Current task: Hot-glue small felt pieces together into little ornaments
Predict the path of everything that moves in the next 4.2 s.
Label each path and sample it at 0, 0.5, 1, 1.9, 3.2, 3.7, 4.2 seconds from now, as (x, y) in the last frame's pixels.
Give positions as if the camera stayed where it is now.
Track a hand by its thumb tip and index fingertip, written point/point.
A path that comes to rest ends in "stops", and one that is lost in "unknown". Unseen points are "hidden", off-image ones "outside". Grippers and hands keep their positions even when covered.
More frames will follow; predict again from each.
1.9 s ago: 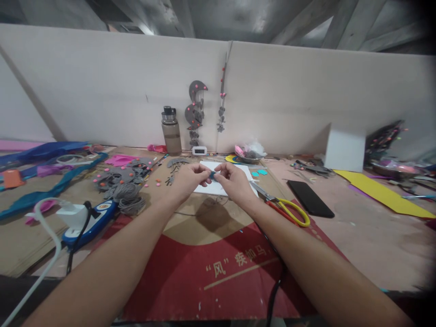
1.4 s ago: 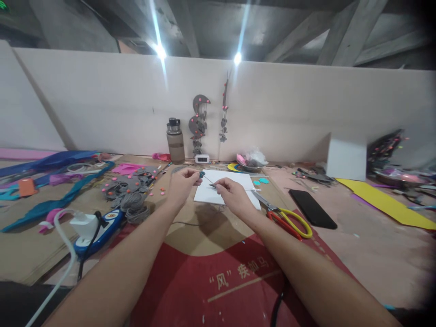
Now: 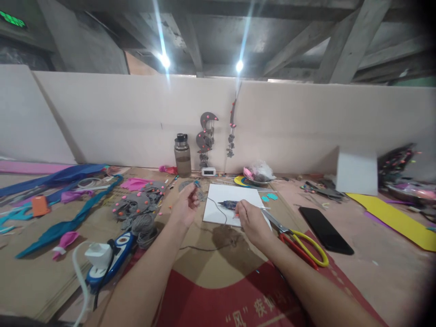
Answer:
small teal and gray felt ornament with string: (198, 183) (228, 206) (230, 205) (232, 207) (199, 187) (203, 186) (206, 189)
blue hot glue gun: (231, 205) (231, 205) (231, 205) (231, 205) (231, 205) (246, 191) (235, 196)
left hand: (196, 186)/(194, 189) (227, 205)/(227, 206) (227, 207)/(227, 209) (227, 203)/(228, 206) (197, 188)/(196, 187) (201, 188)/(200, 188) (204, 190)/(204, 190)
right hand: (239, 206)/(237, 215) (232, 208)/(235, 196) (231, 209)/(232, 210) (236, 206)/(237, 210) (245, 204)/(247, 207) (247, 206)/(246, 201) (234, 212)/(231, 208)

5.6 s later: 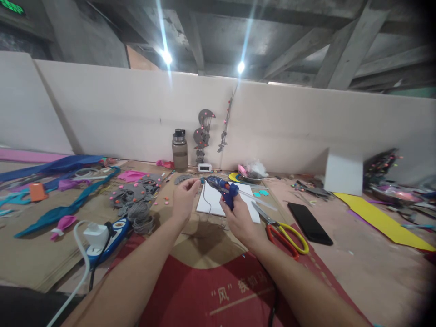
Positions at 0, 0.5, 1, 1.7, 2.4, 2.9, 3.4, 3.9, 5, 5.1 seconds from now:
small teal and gray felt ornament with string: (202, 181) (201, 180) (203, 182) (208, 186) (212, 192) (216, 194) (218, 196) stops
blue hot glue gun: (225, 187) (225, 187) (228, 197) (235, 204) stops
left hand: (200, 181)/(201, 182) (198, 181)/(199, 181) (200, 182)/(200, 183) (204, 187)/(205, 186) (211, 190)/(210, 192) (214, 192)/(214, 195) (216, 198)/(219, 195) (211, 199)/(213, 201) (213, 197)/(214, 199) (215, 196)/(215, 200)
right hand: (223, 201)/(221, 195) (223, 201)/(222, 198) (228, 203)/(231, 207) (208, 195)/(215, 185) (219, 190)/(219, 193) (220, 190)/(218, 193) (222, 192)/(219, 195) stops

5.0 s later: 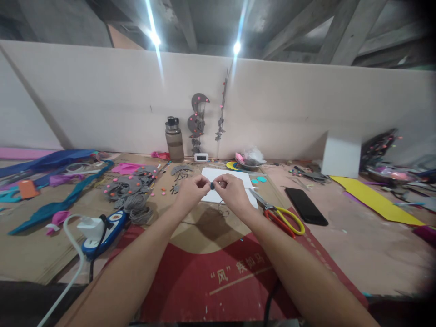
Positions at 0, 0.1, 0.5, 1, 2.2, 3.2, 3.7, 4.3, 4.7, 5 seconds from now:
small teal and gray felt ornament with string: (212, 185) (213, 185) (214, 186) (210, 183) (213, 188) (200, 175) (177, 169) (178, 166) (193, 169) (196, 171)
blue hot glue gun: (229, 194) (229, 194) (229, 194) (229, 194) (229, 194) (229, 194) (229, 194) (229, 194) (225, 192) (229, 178)
left hand: (210, 185)/(210, 187) (212, 185)/(212, 188) (213, 186)/(215, 185) (207, 183)/(208, 185) (212, 189)/(214, 189) (199, 173)/(198, 174) (177, 168)/(177, 169) (177, 167)/(177, 167) (192, 170)/(190, 170) (194, 170)/(194, 171)
right hand: (217, 184)/(213, 185) (218, 183)/(215, 185) (217, 184)/(215, 186) (216, 182)/(214, 182) (217, 187)/(215, 189) (209, 189)/(204, 190) (187, 228)/(184, 226) (224, 188)/(221, 191) (227, 198)/(234, 193) (232, 189)/(233, 187)

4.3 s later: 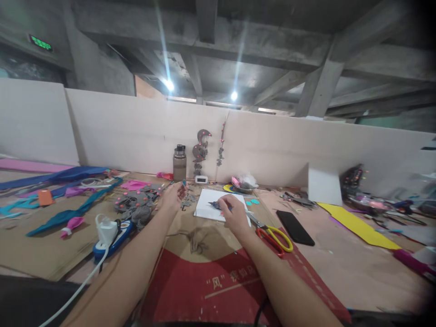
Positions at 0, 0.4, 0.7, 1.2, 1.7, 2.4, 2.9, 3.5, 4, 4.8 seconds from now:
small teal and gray felt ornament with string: (184, 183) (196, 186) (199, 187) (196, 188) (199, 189) (201, 189) (202, 189) (202, 189) (199, 187) (204, 190)
blue hot glue gun: (219, 205) (222, 208) (226, 195) (221, 193) (217, 197) (217, 197) (218, 197) (219, 197) (221, 195) (225, 208)
left hand: (183, 183)/(183, 183) (196, 186)/(194, 187) (198, 187)/(197, 188) (196, 189)/(194, 191) (199, 189)/(197, 191) (199, 189)/(199, 190) (201, 189)/(201, 192) (201, 189)/(201, 193) (198, 187)/(198, 190) (201, 190)/(203, 192)
right hand: (221, 200)/(218, 204) (224, 215)/(230, 212) (228, 207)/(229, 206) (218, 206)/(215, 202) (214, 208)/(212, 206) (215, 207)/(213, 205) (215, 207)/(214, 205) (215, 208)/(214, 206) (218, 206)/(219, 201) (217, 198)/(218, 194)

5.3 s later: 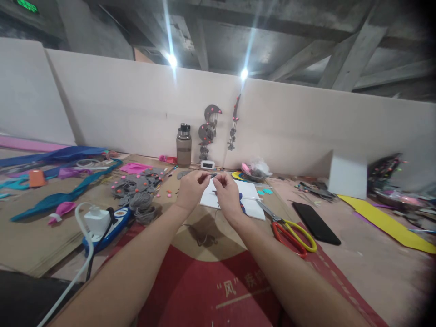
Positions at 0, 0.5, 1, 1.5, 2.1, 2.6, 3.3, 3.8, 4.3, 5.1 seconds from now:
small teal and gray felt ornament with string: (212, 176) (213, 177) (213, 176) (215, 176) (219, 180) (217, 181) (215, 201) (211, 209) (223, 195) (229, 194)
right hand: (216, 179)/(216, 181) (216, 179)/(214, 185) (215, 179)/(214, 186) (217, 179)/(218, 183) (221, 179)/(221, 182) (220, 182)/(219, 187) (219, 202)/(216, 204) (214, 208)/(211, 210) (228, 194)/(225, 197) (230, 194)/(228, 198)

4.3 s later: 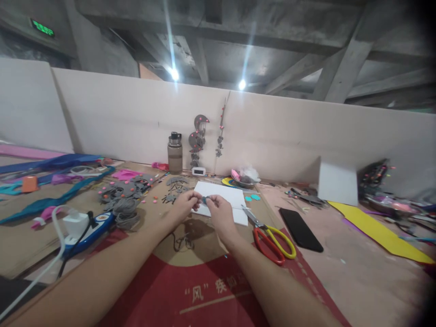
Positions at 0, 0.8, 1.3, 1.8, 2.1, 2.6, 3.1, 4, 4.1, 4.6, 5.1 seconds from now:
small teal and gray felt ornament with string: (204, 200) (208, 199) (191, 189) (176, 182) (180, 183) (182, 182) (183, 185) stops
blue hot glue gun: (219, 205) (219, 205) (219, 205) (219, 205) (219, 205) (215, 207) (211, 187) (205, 191) stops
left hand: (198, 201)/(201, 200) (208, 200)/(209, 200) (190, 188)/(191, 189) (179, 183)/(177, 186) (180, 182)/(179, 185) (182, 181)/(182, 183) (184, 183)/(183, 185) stops
right hand: (207, 199)/(205, 202) (209, 199)/(208, 203) (202, 202)/(199, 207) (158, 277)/(165, 265) (201, 203)/(200, 207) (221, 216)/(224, 215) (206, 196)/(207, 191) (203, 200)/(203, 196) stops

